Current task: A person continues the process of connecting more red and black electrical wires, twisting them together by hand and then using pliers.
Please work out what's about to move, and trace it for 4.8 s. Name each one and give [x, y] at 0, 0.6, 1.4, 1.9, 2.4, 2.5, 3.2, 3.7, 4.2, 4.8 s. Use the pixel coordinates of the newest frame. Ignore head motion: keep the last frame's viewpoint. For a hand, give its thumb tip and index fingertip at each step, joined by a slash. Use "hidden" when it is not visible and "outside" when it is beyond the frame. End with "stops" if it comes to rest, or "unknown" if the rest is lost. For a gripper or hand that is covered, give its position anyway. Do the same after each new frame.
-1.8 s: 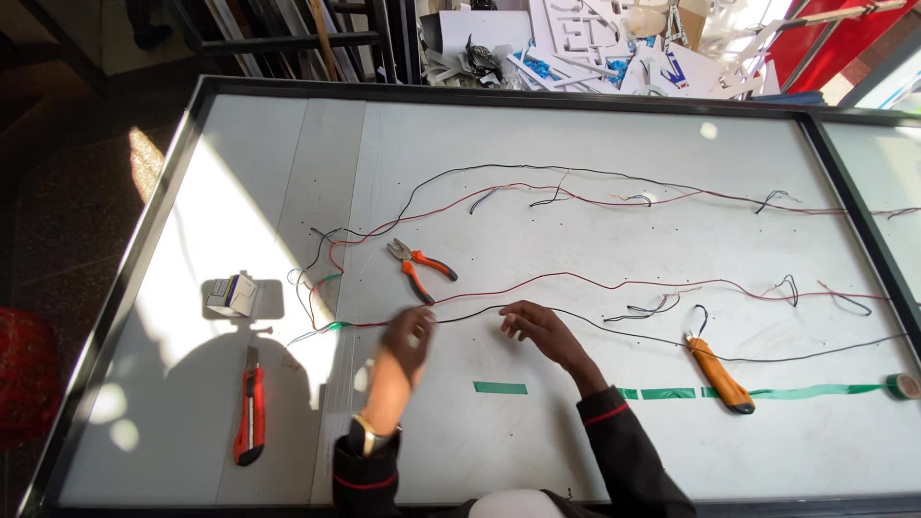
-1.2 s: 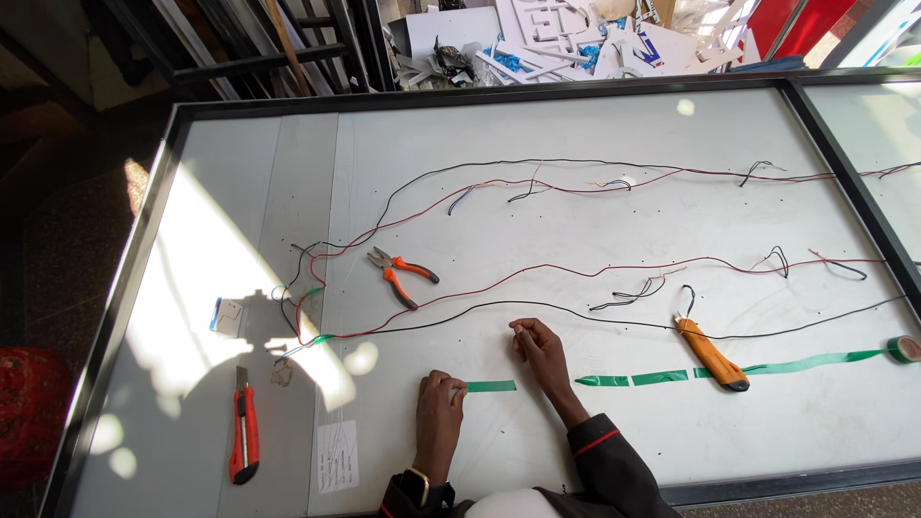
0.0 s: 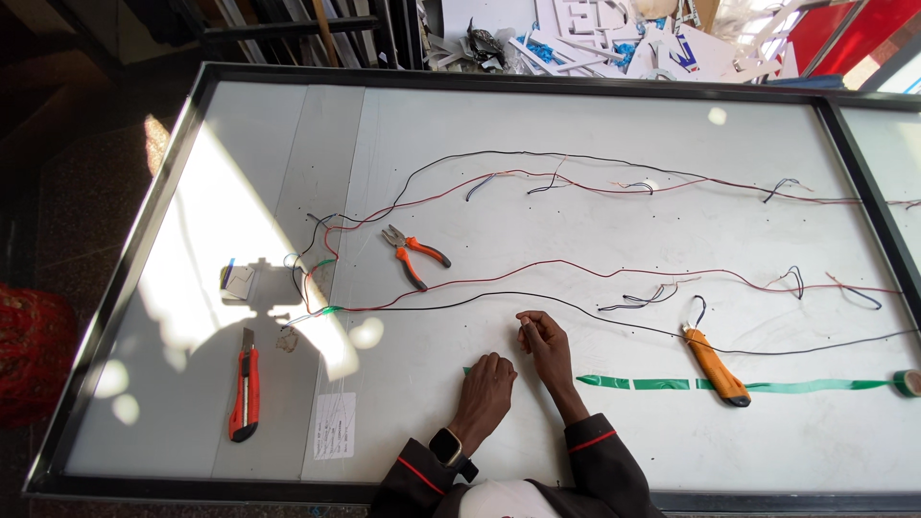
green tape piece: [468, 371] [415, 330] [335, 268] [295, 239] [304, 255] [298, 257] [295, 259] [300, 265] stops
joined red and black wires: [330, 230] [330, 230] [324, 234] [306, 232] [304, 244] [303, 244] [308, 246] stops
left hand: [518, 374]/[510, 379] [462, 346]/[464, 352] [301, 256]/[293, 246] [289, 252]/[292, 253] [287, 249]/[291, 248] [287, 249]/[292, 249] [287, 253]/[284, 238] [285, 257]/[284, 241] [289, 255]/[296, 245] [290, 258]/[293, 249]
right hand: [525, 323]/[515, 324] [470, 348]/[456, 353] [324, 262]/[329, 265] [281, 224]/[281, 230] [291, 244]/[291, 247] [294, 253]/[290, 255] [286, 256]/[285, 256] [284, 262]/[284, 258] [283, 265]/[284, 261] [276, 256]/[296, 270]

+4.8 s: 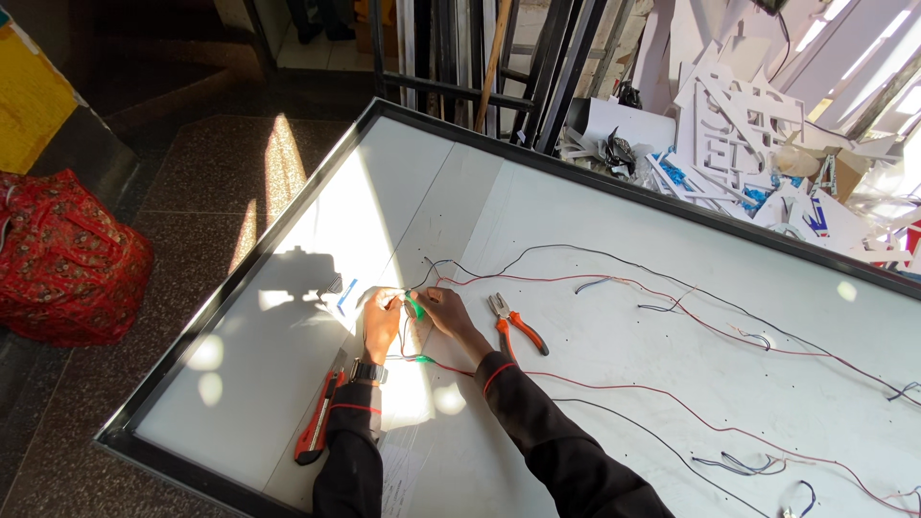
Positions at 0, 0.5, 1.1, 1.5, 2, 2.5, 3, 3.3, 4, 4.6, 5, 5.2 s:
green tape piece: [414, 307] [412, 305] [411, 283] [415, 281] [418, 299] [417, 310] [420, 284] [418, 284] [421, 297] [419, 294] [421, 284] [421, 279]
left hand: [405, 292]/[408, 284] [406, 292]/[402, 275] [420, 295]/[412, 279] [418, 298]/[411, 283] [413, 298]/[419, 303] [412, 292]/[423, 294] [412, 297]/[418, 291] [415, 294]/[420, 299] [418, 286]/[424, 294] [415, 289]/[421, 285] [415, 293]/[420, 291] [417, 291]/[421, 299]
right hand: [401, 288]/[409, 305] [408, 302]/[390, 296] [407, 279]/[404, 279] [398, 273]/[402, 279] [408, 282]/[397, 268] [410, 312]/[406, 307] [415, 276]/[413, 274] [409, 281]/[408, 275] [415, 304]/[410, 280] [417, 288]/[415, 292] [414, 275]/[413, 272] [416, 279]/[411, 275]

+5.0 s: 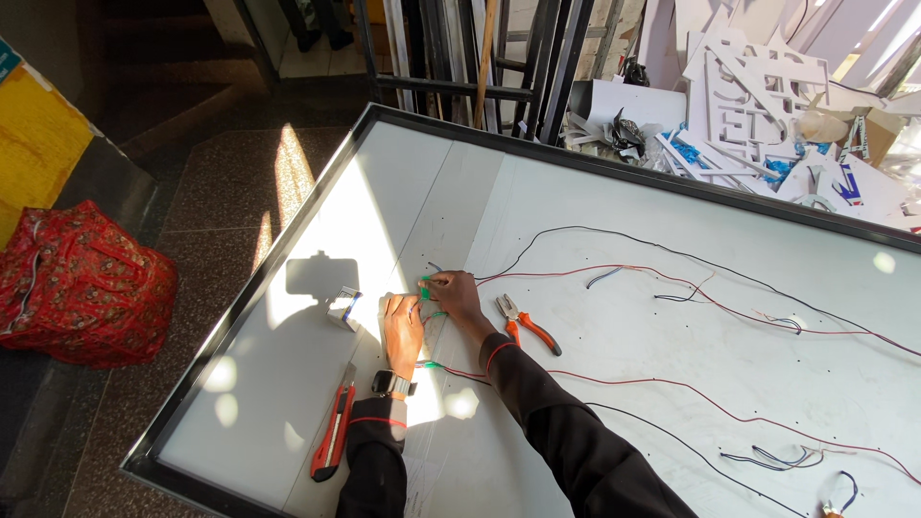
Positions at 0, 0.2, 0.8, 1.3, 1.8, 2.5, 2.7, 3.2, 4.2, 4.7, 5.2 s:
green tape piece: [424, 291] [424, 286] [426, 294] [425, 313] [432, 297] [432, 295] [431, 297] [430, 309] [428, 297] [432, 298] [430, 305]
right hand: [416, 283]/[416, 280] [419, 286]/[414, 283] [419, 279]/[419, 271] [416, 311]/[413, 304] [423, 286]/[430, 296] [420, 284]/[424, 295] [428, 286]/[426, 274] [429, 305]/[424, 300] [426, 290]/[422, 290] [436, 280]/[431, 283] [424, 316]/[421, 298]

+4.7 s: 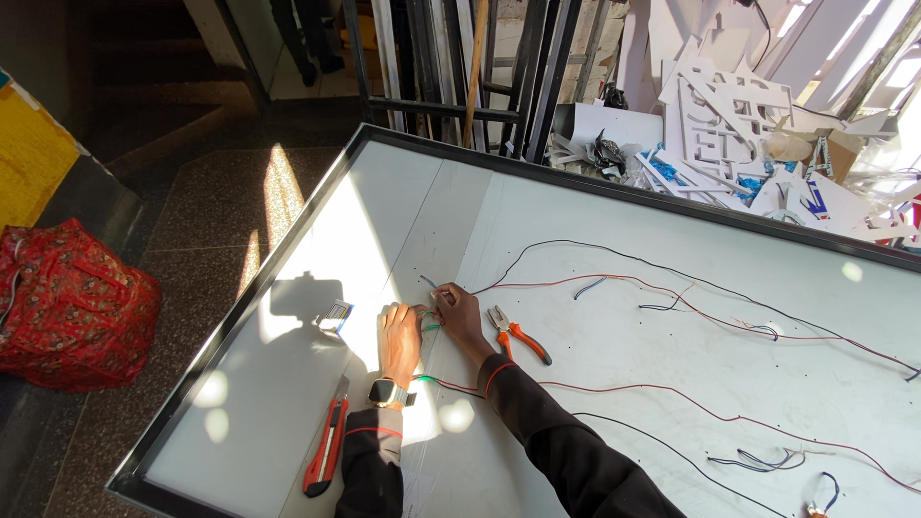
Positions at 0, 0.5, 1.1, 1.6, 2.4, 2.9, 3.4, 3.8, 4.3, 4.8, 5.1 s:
joined red and black wires: [432, 305] [434, 306] [432, 308] [435, 307] [435, 304] [437, 308] [438, 307] [437, 308] [447, 302] stops
left hand: [431, 313]/[428, 313] [421, 309]/[422, 320] [418, 312]/[419, 324] [416, 309]/[419, 324] [418, 312]/[425, 318] [424, 310]/[425, 321] [425, 308]/[427, 317] [421, 309]/[423, 321] [398, 302]/[412, 295] [460, 332]/[425, 298] [482, 371]/[485, 367]
right hand: [430, 293]/[425, 295] [419, 328]/[415, 310] [409, 325]/[418, 319] [412, 321]/[414, 311] [434, 297]/[427, 300] [426, 302]/[423, 324] [419, 312]/[421, 320] [422, 301]/[426, 327] [455, 349]/[445, 338] outside [609, 517]/[602, 511]

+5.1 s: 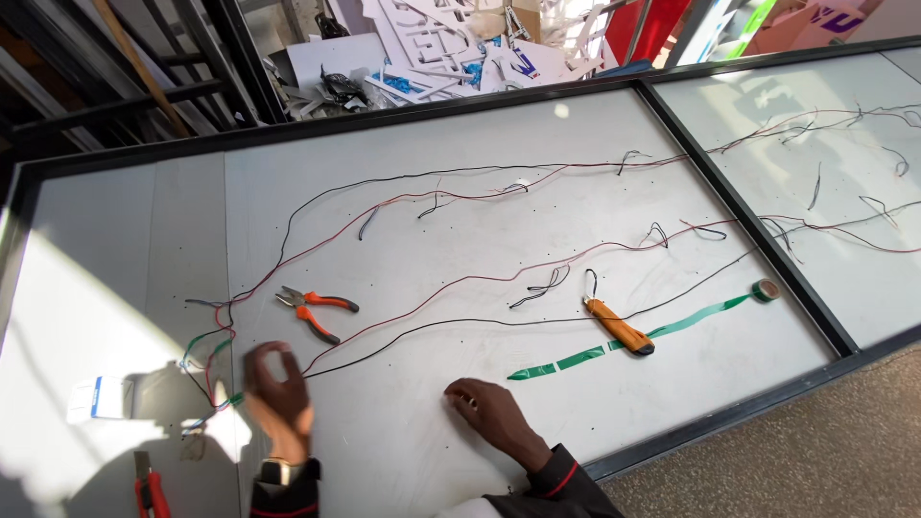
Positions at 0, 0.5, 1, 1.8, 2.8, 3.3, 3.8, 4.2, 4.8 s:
green tape piece: [532, 373] [532, 373] [507, 362] [379, 402] [378, 408] [387, 412] [383, 401] [381, 410] [386, 414]
left hand: [281, 360]/[282, 354] [517, 381]/[514, 381] [498, 373]/[494, 377] [363, 401]/[363, 407] [372, 399]/[367, 403] [381, 403]/[375, 405] [367, 397]/[372, 404] [376, 402]/[374, 398] [376, 403]/[369, 407]
right hand: [454, 405]/[450, 403] [546, 368]/[543, 366] [558, 350]/[554, 347] [376, 394]/[380, 402] [377, 400]/[376, 399] [389, 401]/[385, 404] [387, 387]/[387, 394] [379, 394]/[381, 400] [380, 399]/[379, 404]

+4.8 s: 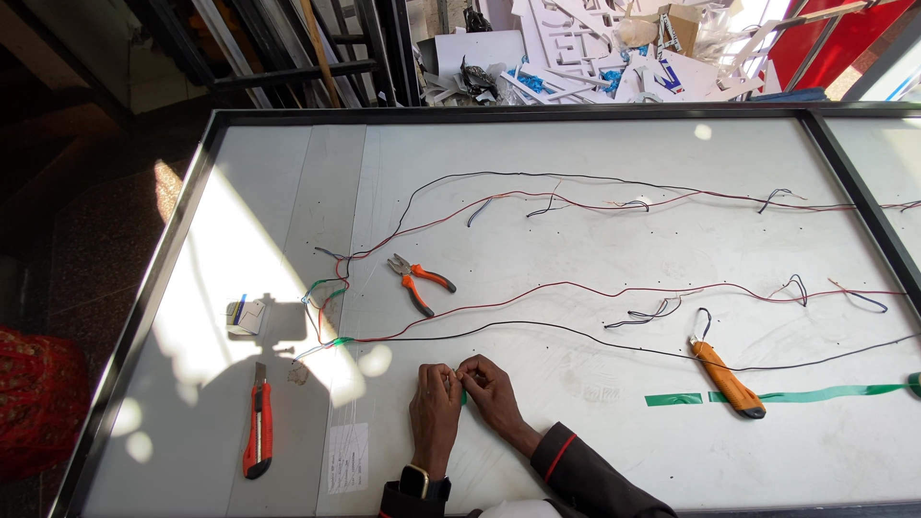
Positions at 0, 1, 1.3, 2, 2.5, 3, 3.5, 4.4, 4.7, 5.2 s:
green tape piece: [463, 394] [466, 388] [463, 390] [470, 382] [466, 388] [464, 389] [461, 384] [431, 332] [375, 271] [348, 251]
left hand: [454, 382]/[448, 383] [458, 382]/[459, 384] [457, 385]/[457, 388] [465, 379]/[462, 377] [456, 379]/[459, 380] [457, 382]/[460, 381] [454, 376]/[458, 382] [365, 272]/[364, 268] [355, 252]/[353, 252] [318, 244]/[326, 245]
right hand: [460, 378]/[458, 383] [465, 374]/[464, 382] [463, 379]/[461, 387] [474, 365]/[472, 374] [469, 372]/[465, 380] [468, 373]/[465, 381] [463, 369]/[463, 381] [423, 331]/[427, 336] [358, 258]/[362, 274] [336, 239]/[339, 240]

